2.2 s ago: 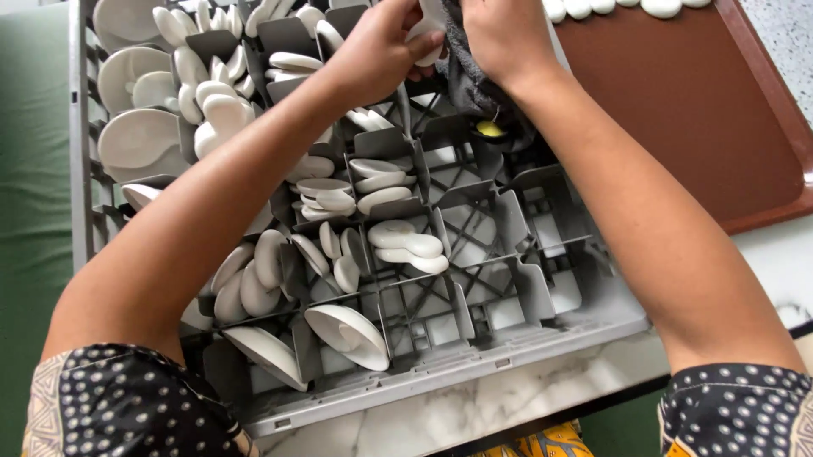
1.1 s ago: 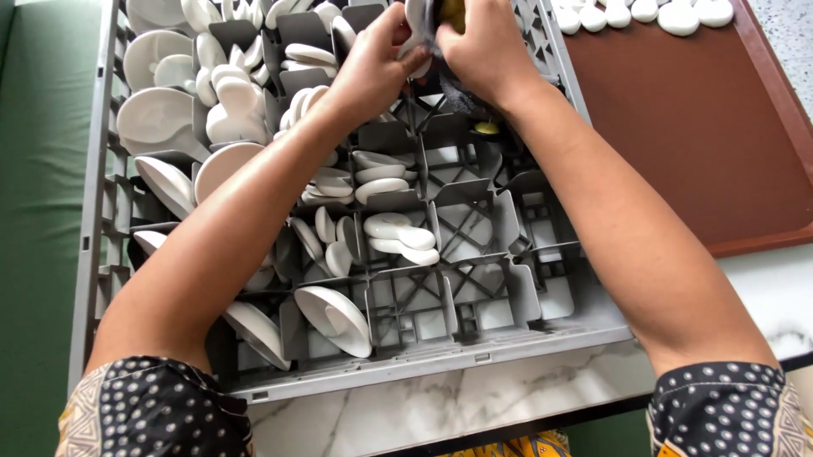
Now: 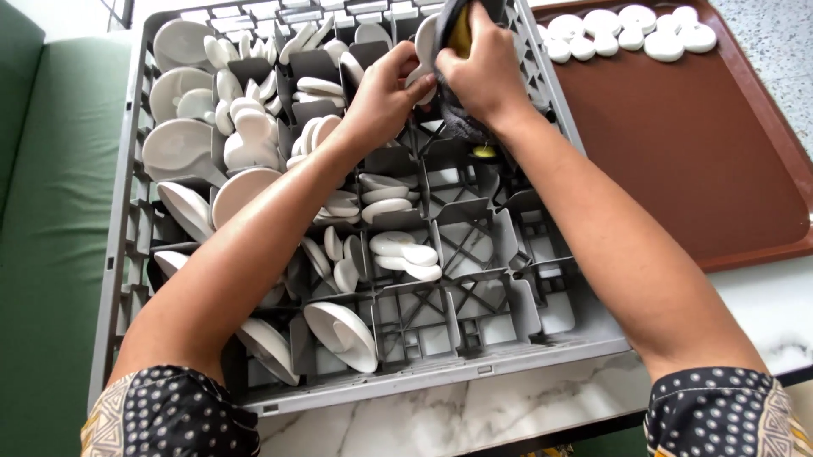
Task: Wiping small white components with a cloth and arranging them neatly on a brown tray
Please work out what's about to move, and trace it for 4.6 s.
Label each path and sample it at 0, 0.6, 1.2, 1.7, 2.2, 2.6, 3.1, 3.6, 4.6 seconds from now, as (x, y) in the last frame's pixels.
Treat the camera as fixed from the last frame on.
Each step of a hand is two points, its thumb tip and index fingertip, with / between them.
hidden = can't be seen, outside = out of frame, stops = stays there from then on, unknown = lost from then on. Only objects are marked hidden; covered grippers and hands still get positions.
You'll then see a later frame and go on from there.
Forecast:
small white double-lobed ceramic spoon rest: (426, 58) (421, 61) (428, 63) (435, 73) (437, 69) (425, 75) (423, 69) (428, 65) (435, 67)
dark grey and yellow cloth: (457, 89) (450, 85) (459, 89) (461, 96) (465, 98) (459, 92) (457, 97) (461, 98) (470, 100)
left hand: (437, 77)/(434, 67) (433, 85)/(428, 73) (434, 91)/(427, 79) (438, 99)/(425, 87) (438, 97)/(426, 84) (433, 96)/(427, 83) (426, 90)/(429, 74) (429, 98)/(431, 76) (436, 91)/(438, 71)
right hand: (446, 52)/(449, 39) (437, 68)/(448, 42) (440, 74)/(449, 44) (450, 49)/(466, 66) (462, 63)/(456, 59) (438, 59)/(450, 39) (436, 65)/(450, 36) (449, 71)/(456, 44) (464, 46)/(475, 61)

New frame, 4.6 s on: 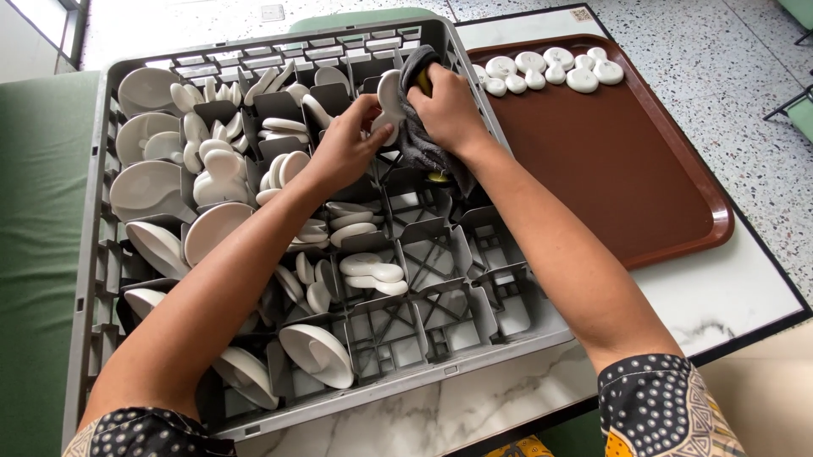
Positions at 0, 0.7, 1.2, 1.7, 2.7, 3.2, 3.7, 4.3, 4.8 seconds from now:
small white double-lobed ceramic spoon rest: (389, 107) (384, 106) (387, 115) (385, 123) (376, 97) (380, 102) (373, 103) (367, 102) (363, 108)
dark grey and yellow cloth: (422, 133) (419, 132) (419, 133) (416, 131) (419, 132) (414, 131) (407, 131) (400, 138) (399, 140)
left hand: (391, 127)/(391, 110) (385, 121)/(385, 107) (388, 129)/(391, 111) (387, 134)/(395, 116) (375, 111)/(379, 96) (376, 110)/(385, 101) (378, 104)/(385, 102) (377, 105)/(371, 132) (368, 96)/(368, 119)
right hand: (412, 88)/(423, 101) (419, 98)/(412, 89) (412, 85)/(404, 85) (395, 92)/(398, 85) (398, 98)/(394, 77) (417, 90)/(400, 85) (392, 106)/(411, 91) (384, 126)/(394, 107) (382, 136)/(386, 112)

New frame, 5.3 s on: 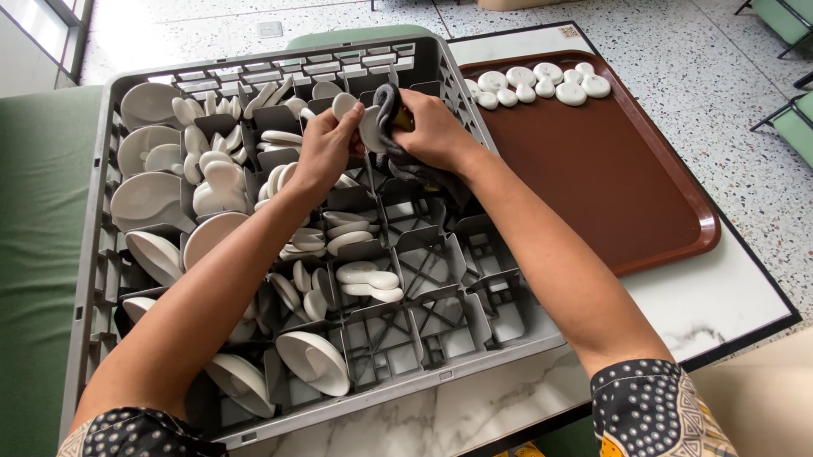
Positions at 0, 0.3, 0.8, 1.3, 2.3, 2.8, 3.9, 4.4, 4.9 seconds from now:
small white double-lobed ceramic spoon rest: (362, 122) (360, 116) (372, 119) (374, 118) (383, 114) (379, 118) (381, 120) (380, 128) (381, 132)
dark grey and yellow cloth: (401, 150) (402, 144) (408, 142) (408, 142) (419, 149) stops
left hand: (359, 104)/(360, 131) (369, 110)/(372, 133) (381, 126)/(378, 118) (380, 130)/(376, 117) (389, 135)/(376, 117) (389, 139)/(374, 121) (389, 138)/(375, 117) (391, 146)/(389, 110) (385, 122)/(400, 114)
right hand: (392, 131)/(386, 120) (378, 119)/(391, 113) (384, 113)/(398, 98) (387, 121)/(391, 90) (404, 112)/(405, 111) (401, 100)/(403, 115) (401, 97)/(407, 115) (396, 101)/(398, 106) (395, 118)/(407, 109)

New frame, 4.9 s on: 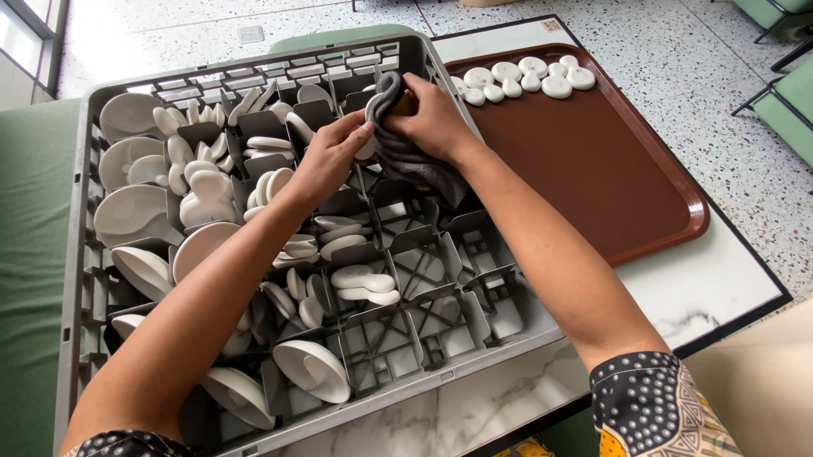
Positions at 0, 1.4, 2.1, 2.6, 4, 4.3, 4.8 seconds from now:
small white double-lobed ceramic spoon rest: (368, 133) (373, 116) (374, 114) (371, 104) (363, 117) (373, 121) (374, 116)
left hand: (372, 123)/(387, 115) (365, 120)/(373, 102) (371, 131)/(372, 106) (378, 140)/(368, 92) (375, 133)/(363, 117) (386, 141)/(372, 114) (368, 131)/(366, 116)
right hand: (382, 119)/(393, 109) (398, 86)/(389, 94) (401, 102)/(392, 98) (376, 105)/(372, 99) (386, 118)/(379, 95) (392, 90)/(389, 96) (396, 102)/(394, 105)

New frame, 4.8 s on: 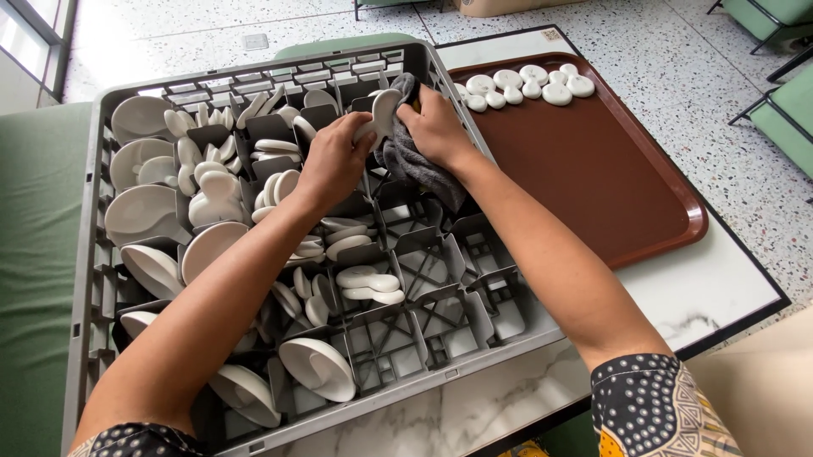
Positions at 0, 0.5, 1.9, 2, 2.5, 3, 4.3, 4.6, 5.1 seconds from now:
small white double-lobed ceramic spoon rest: (380, 119) (377, 122) (371, 130) (370, 128) (370, 131) (379, 123) (379, 122) (370, 127) (371, 137)
left hand: (373, 134)/(372, 120) (371, 134)/(368, 125) (378, 142)/(374, 126) (374, 143)/(372, 125) (379, 142)/(375, 124) (378, 140)/(373, 124) (378, 141)/(374, 124) (376, 141)/(372, 126) (383, 147)/(381, 133)
right hand: (401, 106)/(399, 109) (394, 126)/(390, 107) (385, 116)/(391, 107) (384, 128)/(396, 112) (387, 118)/(395, 107) (399, 108)/(399, 111) (400, 111)/(406, 119) (388, 130)/(394, 111) (384, 123)/(391, 105)

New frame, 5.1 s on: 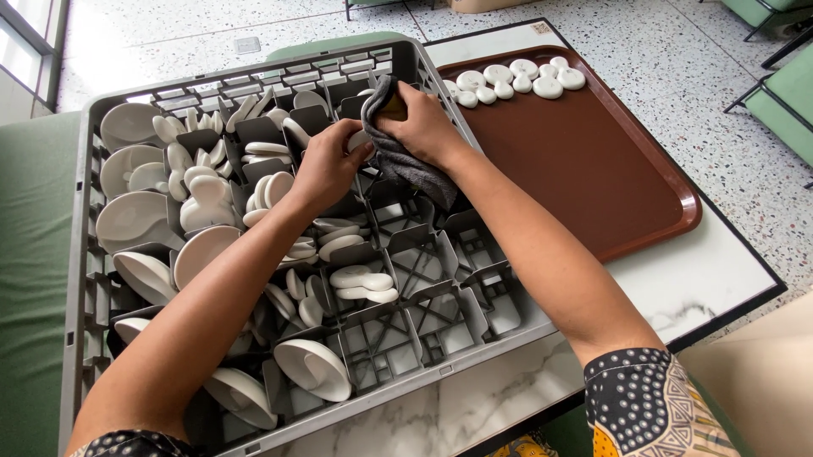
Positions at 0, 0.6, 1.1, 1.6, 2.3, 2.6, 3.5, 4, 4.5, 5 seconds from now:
right hand: (371, 122)/(378, 104) (373, 121)/(376, 103) (390, 107)/(387, 112) (388, 111)/(391, 116) (386, 117)/(387, 116) (377, 118)/(385, 108) (380, 110)/(382, 108) (385, 109)/(392, 116) (387, 120)/(386, 115) (375, 119)/(382, 108)

